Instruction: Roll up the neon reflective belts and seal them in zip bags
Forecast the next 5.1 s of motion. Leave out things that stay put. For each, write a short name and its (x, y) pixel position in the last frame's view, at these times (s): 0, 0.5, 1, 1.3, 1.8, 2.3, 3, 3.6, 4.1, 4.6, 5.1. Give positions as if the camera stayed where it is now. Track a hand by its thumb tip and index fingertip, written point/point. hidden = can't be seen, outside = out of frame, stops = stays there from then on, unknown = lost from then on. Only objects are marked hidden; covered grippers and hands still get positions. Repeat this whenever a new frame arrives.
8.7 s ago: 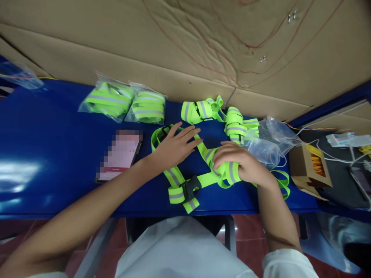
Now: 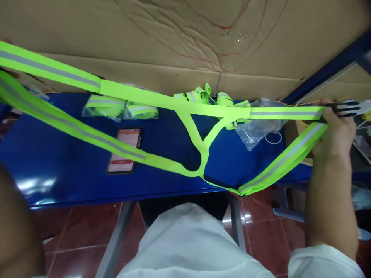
neon reflective belt with black buckle: (200, 143) (188, 146) (196, 147) (201, 157) (200, 158) (200, 161) (200, 165) (194, 167) (193, 163) (201, 163) (201, 163)
right hand: (319, 111)/(319, 104) (209, 163)/(194, 160) (247, 107)/(241, 85) (214, 128)/(203, 110) (210, 133)/(199, 116) (205, 139)/(195, 116) (206, 146)/(214, 147) (209, 133)/(204, 144) (207, 144)/(199, 140) (221, 119)/(221, 139) (215, 132)/(208, 136)

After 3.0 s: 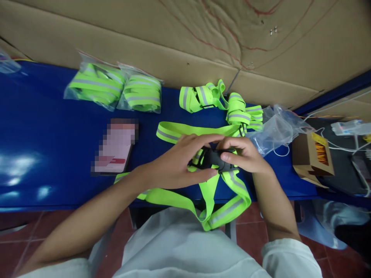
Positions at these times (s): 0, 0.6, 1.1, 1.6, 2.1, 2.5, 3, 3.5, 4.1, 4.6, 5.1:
neon reflective belt with black buckle: (209, 179) (203, 183) (203, 179) (212, 180) (210, 179) (214, 168) (207, 167) (214, 166) (215, 170) (213, 166) (210, 163)
left hand: (214, 170)/(222, 141) (207, 185)/(204, 176) (216, 176)/(214, 172) (216, 201)/(226, 137) (218, 174)/(226, 146) (225, 193)/(230, 157) (224, 182)/(223, 166) (221, 190)/(224, 175) (215, 202)/(220, 195) (212, 193)/(218, 175) (218, 178)/(219, 163)
right hand: (218, 157)/(225, 158) (224, 142)/(213, 153) (222, 157)/(209, 148) (246, 131)/(238, 153) (237, 146)/(221, 146) (235, 128)/(230, 137) (214, 154)/(212, 142) (224, 145)/(231, 131) (226, 132)/(228, 128) (225, 130)/(227, 127) (218, 141)/(221, 131)

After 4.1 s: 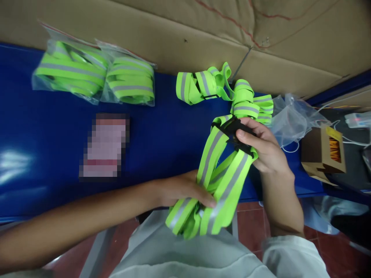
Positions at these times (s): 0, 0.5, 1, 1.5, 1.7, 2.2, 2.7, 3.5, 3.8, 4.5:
neon reflective belt with black buckle: (219, 176) (216, 170) (214, 168) (210, 171) (215, 171) (219, 165) (211, 171) (209, 166) (203, 170) (205, 170)
left hand: (221, 215)/(225, 202) (217, 204)/(222, 178) (224, 187)/(223, 165) (226, 186)/(224, 176) (229, 200)/(229, 185) (215, 180)/(217, 137) (221, 166)/(215, 169) (228, 184)/(225, 171) (223, 175)/(221, 163) (221, 183)/(220, 177)
right hand: (234, 132)/(234, 126) (232, 129)/(233, 123) (223, 142)/(227, 130) (216, 144)/(218, 133) (222, 136)/(221, 129) (234, 137)/(234, 126) (219, 148)/(223, 135) (217, 144)/(221, 128) (213, 156)/(211, 142) (212, 155)/(206, 145)

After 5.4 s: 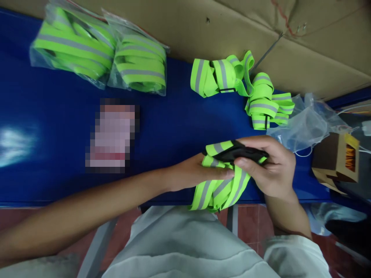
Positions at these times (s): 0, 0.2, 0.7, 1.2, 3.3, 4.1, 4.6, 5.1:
neon reflective belt with black buckle: (223, 176) (225, 170) (214, 177) (211, 179) (205, 177) (215, 177) (227, 165) (226, 162)
left hand: (241, 176)/(238, 167) (240, 179)/(237, 173) (235, 179)/(232, 166) (229, 186)/(233, 164) (228, 178)/(226, 159) (238, 201)/(242, 183) (223, 175)/(225, 175) (221, 177)/(224, 160)
right hand: (230, 160)/(236, 141) (232, 154)/(238, 134) (223, 164)/(212, 162) (223, 171)/(210, 157) (226, 179)/(213, 159) (226, 161)/(228, 141) (244, 138)/(247, 124) (239, 143)/(246, 126)

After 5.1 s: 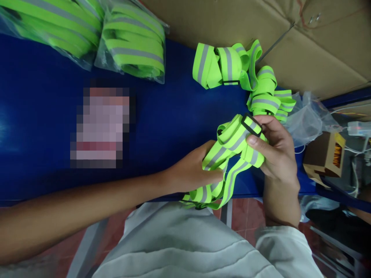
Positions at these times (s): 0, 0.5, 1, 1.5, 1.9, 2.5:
neon reflective belt with black buckle: (229, 158) (226, 161) (230, 164) (233, 164) (234, 165) (239, 163)
left hand: (223, 173)/(225, 156) (237, 179)/(227, 151) (237, 191)/(229, 176) (242, 211)/(237, 184) (234, 212)/(234, 201) (235, 207)/(232, 189)
right hand: (244, 139)/(251, 122) (244, 138)/(249, 123) (253, 146)/(253, 127) (261, 142)/(264, 121) (258, 142)/(260, 123) (263, 141)/(268, 121)

